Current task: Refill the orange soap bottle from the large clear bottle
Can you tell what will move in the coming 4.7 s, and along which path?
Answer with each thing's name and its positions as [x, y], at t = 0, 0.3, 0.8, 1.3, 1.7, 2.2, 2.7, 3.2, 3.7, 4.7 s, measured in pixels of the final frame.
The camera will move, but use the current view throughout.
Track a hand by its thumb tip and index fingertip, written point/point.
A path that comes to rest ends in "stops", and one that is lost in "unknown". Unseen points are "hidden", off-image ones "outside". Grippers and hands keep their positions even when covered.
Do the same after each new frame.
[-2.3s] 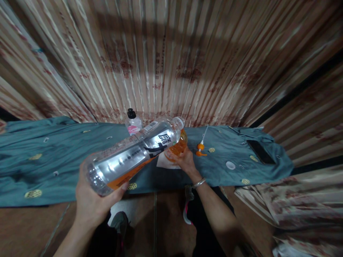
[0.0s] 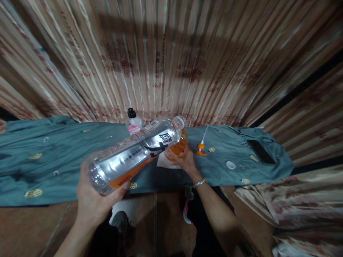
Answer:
left hand: [125, 178]/[101, 155] [124, 178]/[103, 157] [126, 176]/[100, 154] [127, 177]/[101, 156] [128, 176]/[102, 154] [127, 176]/[103, 157] [128, 176]/[103, 159] stops

